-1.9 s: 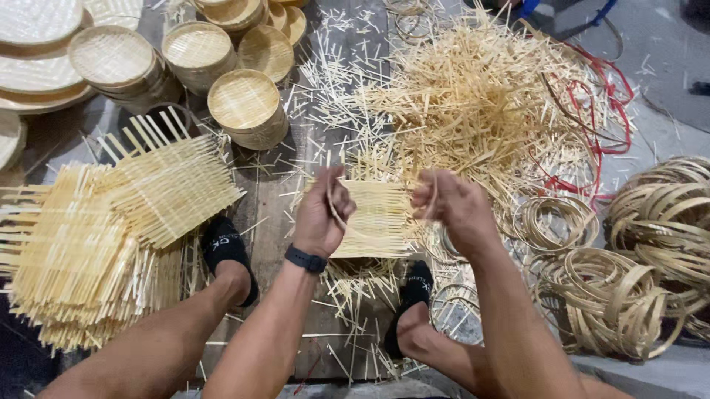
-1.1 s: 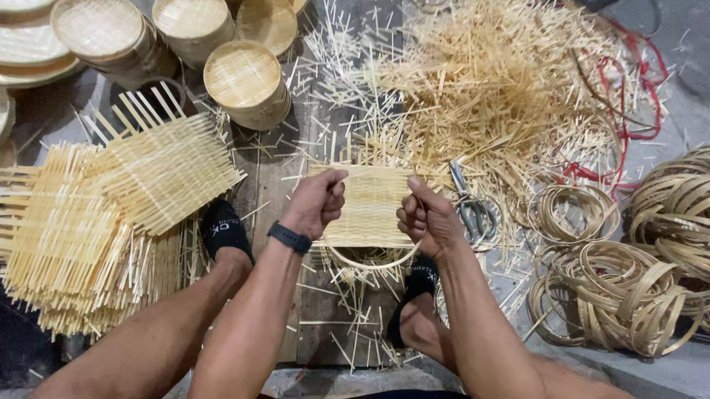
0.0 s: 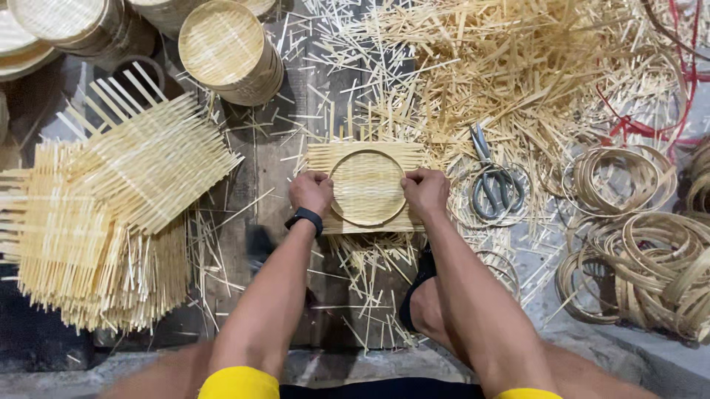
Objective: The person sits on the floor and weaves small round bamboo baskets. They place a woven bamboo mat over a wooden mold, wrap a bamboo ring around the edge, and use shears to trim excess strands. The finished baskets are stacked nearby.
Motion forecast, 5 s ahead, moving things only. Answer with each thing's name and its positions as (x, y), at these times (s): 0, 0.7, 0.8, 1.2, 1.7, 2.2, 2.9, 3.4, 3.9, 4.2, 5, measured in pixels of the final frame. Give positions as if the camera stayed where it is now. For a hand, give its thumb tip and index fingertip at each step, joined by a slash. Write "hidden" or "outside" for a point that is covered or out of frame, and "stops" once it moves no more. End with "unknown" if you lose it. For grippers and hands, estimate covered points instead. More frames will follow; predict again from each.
woven bamboo mat shaped into a basket: (366, 187) (366, 187) (366, 187) (365, 175) (372, 168) (372, 172) (402, 205) (381, 219) (392, 212) (393, 212) (384, 194)
round wooden mold: hidden hidden hidden hidden hidden hidden (389, 194) (376, 209) (379, 209) (380, 210) (384, 204)
metal shears: (491, 177) (491, 177) (491, 177) (491, 177) (491, 177) (491, 177) (491, 177) (491, 177) (491, 177) (491, 177) (494, 230)
thin bamboo hoop: (495, 195) (495, 195) (495, 195) (495, 195) (495, 195) (495, 195) (495, 195) (495, 195) (517, 223) (563, 294) (566, 299)
left hand: (331, 180)/(326, 178) (329, 182)/(326, 180) (328, 183)/(326, 180) (359, 154)/(359, 148) (364, 144)/(363, 142) (364, 143)/(360, 152) (383, 224)/(394, 209) (385, 224)/(356, 185) (392, 230)/(360, 189) (393, 228)/(353, 187) (402, 231)/(370, 188)
right hand: (404, 178)/(408, 173) (403, 183)/(408, 178) (403, 182)/(408, 177) (354, 233)/(357, 178) (362, 198)/(361, 171) (380, 141)/(379, 148) (530, 227)/(537, 220) (522, 277)/(520, 265) (518, 265)/(518, 248) (533, 300)/(525, 292) (492, 258)/(500, 246)

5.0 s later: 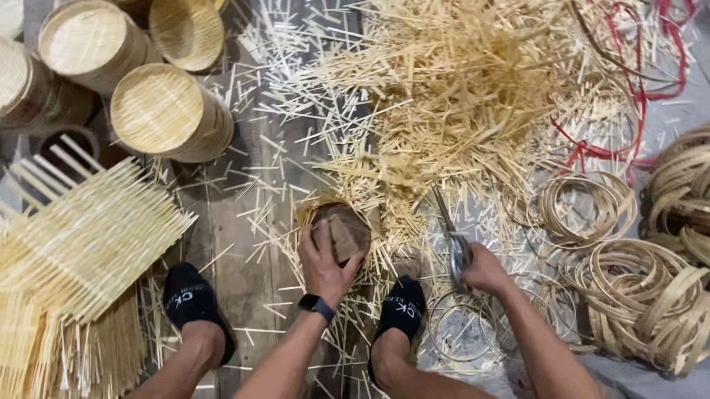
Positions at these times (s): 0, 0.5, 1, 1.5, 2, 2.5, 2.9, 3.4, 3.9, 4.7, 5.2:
woven bamboo mat shaped into a basket: (331, 227) (335, 227) (332, 231) (336, 235) (339, 240) stops
metal shears: (455, 242) (404, 234) (408, 228) (411, 230) (405, 228) (396, 224) (412, 226) (406, 229) (395, 225) (399, 229) (392, 228)
left hand: (359, 257)/(321, 219) (364, 252)/(331, 217) (357, 262)/(341, 221) (352, 258)/(327, 218) (337, 263)/(340, 219) (371, 268)/(318, 225) (358, 270)/(325, 217) (362, 262)/(312, 222) (348, 269)/(330, 217) (344, 271)/(351, 228) (361, 276)/(355, 235)
right hand: (454, 271)/(462, 258) (410, 243)/(427, 238) (418, 234)/(426, 227) (419, 234)/(427, 229) (406, 240)/(425, 228) (406, 237)/(417, 216) (421, 233)/(434, 224) (412, 237)/(425, 230) (403, 239)/(419, 223) (410, 238)/(423, 230) (403, 241)/(420, 223)

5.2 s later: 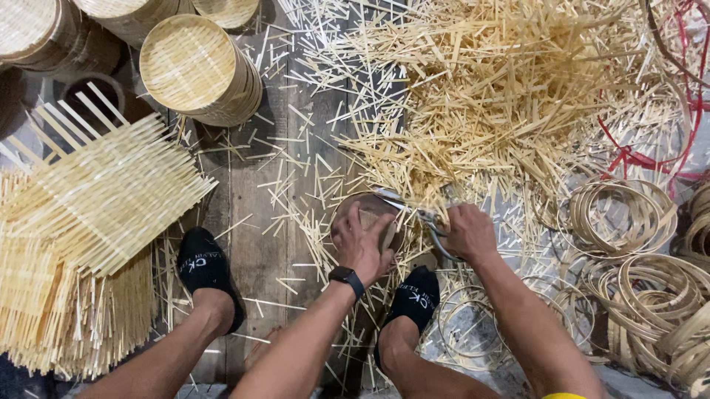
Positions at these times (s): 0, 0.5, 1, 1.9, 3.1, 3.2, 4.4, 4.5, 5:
woven bamboo mat shaped into a basket: (369, 224) (366, 230) (375, 226) (385, 222) (401, 230) (402, 229) (393, 215) (392, 213) (405, 210)
round wooden mold: (371, 223) (366, 230) (376, 235) (380, 222) (396, 230) (396, 229) (389, 214) (390, 213) (414, 222)
metal shears: (425, 216) (429, 218) (492, 222) (483, 196) (491, 198) stops
left hand: (390, 259)/(390, 217) (375, 264)/(392, 237) (384, 259)/(389, 209) (377, 190)/(366, 181) (371, 210)/(366, 208) (372, 210)/(366, 207) (379, 215)/(372, 203) (376, 213)/(371, 199) (390, 202)/(390, 190)
right hand: (435, 231)/(455, 215) (433, 234)/(455, 214) (485, 228)/(496, 228) (493, 219)/(518, 200) (430, 235)/(436, 237) (431, 235)/(437, 238) (410, 237)/(410, 230) (415, 236)/(418, 230) (398, 236)/(425, 212)

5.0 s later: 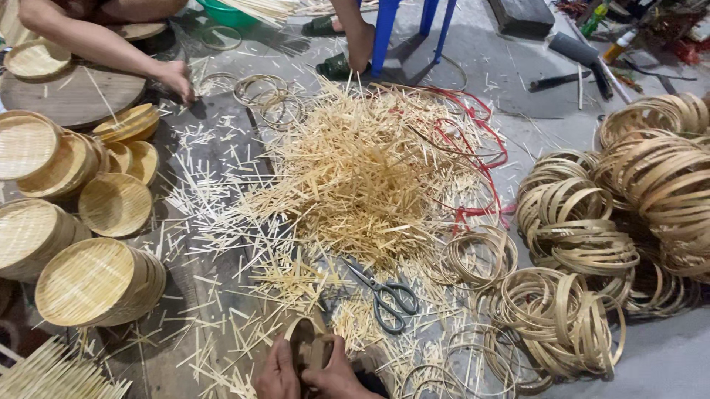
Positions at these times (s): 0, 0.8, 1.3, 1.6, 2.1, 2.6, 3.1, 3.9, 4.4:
woven bamboo mat shaped into a basket: (297, 346) (254, 371) (210, 311) (62, 294) (63, 299) (75, 286) stops
round wooden mold: (314, 352) (389, 322) (393, 328) (393, 326) (388, 324) (320, 333) (290, 367) hidden hidden
woven bamboo mat: (61, 377) (61, 377) (61, 377) (61, 377) (61, 377) (61, 377) outside (203, 395) (243, 370)
left hand: (284, 346)/(284, 336) (280, 373)/(263, 360) (204, 366)/(208, 341) (98, 337)/(97, 312) (102, 344)/(97, 321) (231, 354)/(202, 339) outside outside outside
right hand: (304, 375)/(322, 338) (381, 336)/(403, 300) (386, 342)/(411, 302) (386, 338)/(409, 300) (383, 339)/(402, 300) (346, 314)/(331, 313) (309, 355)/(309, 355) (305, 356)/(306, 340) (311, 349)/(313, 331)

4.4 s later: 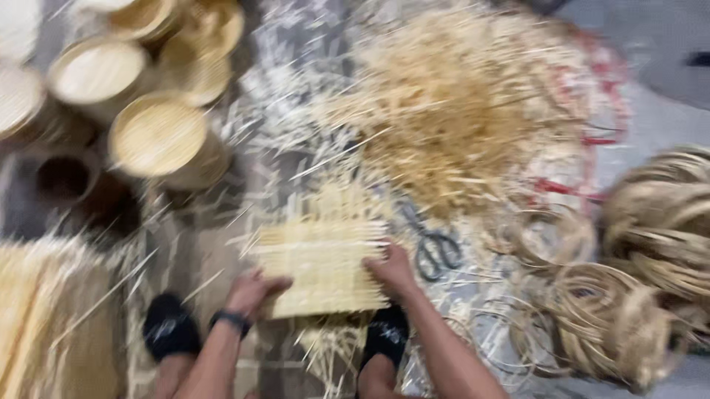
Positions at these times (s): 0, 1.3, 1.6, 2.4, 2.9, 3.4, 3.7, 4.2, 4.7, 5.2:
woven bamboo mat: (324, 266) (331, 245) (331, 246) (357, 258) (330, 266) stops
bamboo rim ring: hidden (572, 233) (543, 262) (537, 382) (436, 274) (412, 379) (396, 398) (318, 281) (334, 307) (339, 320)
small bundle of bamboo rings: (551, 238) (566, 229) (526, 251) (516, 252) stops
left hand: (286, 283)/(282, 275) (327, 299)/(337, 257) (333, 294)/(338, 258) (377, 292)/(374, 243) (425, 287)/(430, 273) (355, 271)/(376, 286) (330, 248)/(332, 317) (252, 228)/(291, 241) (273, 237)/(267, 265) (319, 246)/(313, 269)
right hand: (363, 261)/(369, 246) (516, 258)/(546, 237) (502, 278)/(503, 271) (502, 336)/(491, 337) (457, 283)/(450, 281) (372, 326)/(374, 303) (346, 323)/(358, 319) (332, 343)/(344, 340) (386, 239)/(403, 268) (367, 257)/(394, 274)

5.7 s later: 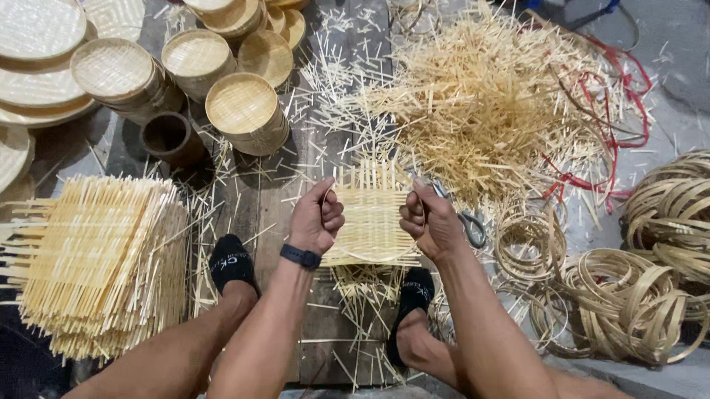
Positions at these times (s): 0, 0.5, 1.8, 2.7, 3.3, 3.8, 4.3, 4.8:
woven bamboo mat: (372, 224) (372, 224) (372, 224) (357, 209) (353, 219) (358, 229) (366, 221) (369, 218)
bamboo rim ring: (374, 225) (356, 222) (356, 233) (356, 228) (355, 230) (358, 238) (362, 230) hidden
left hand: (328, 176)/(329, 193) (318, 195)/(315, 203) (323, 229)/(319, 225) (350, 195)/(349, 196) (349, 192)/(347, 198) (355, 199)/(346, 209) (352, 194)/(346, 208) (364, 216)/(345, 215)
right hand: (421, 183)/(419, 202) (390, 208)/(391, 206) (386, 224)/(390, 222) (344, 257)/(340, 221) (358, 193)/(358, 194) (365, 193)/(369, 213) (373, 181)/(373, 208) (455, 202)/(459, 206)

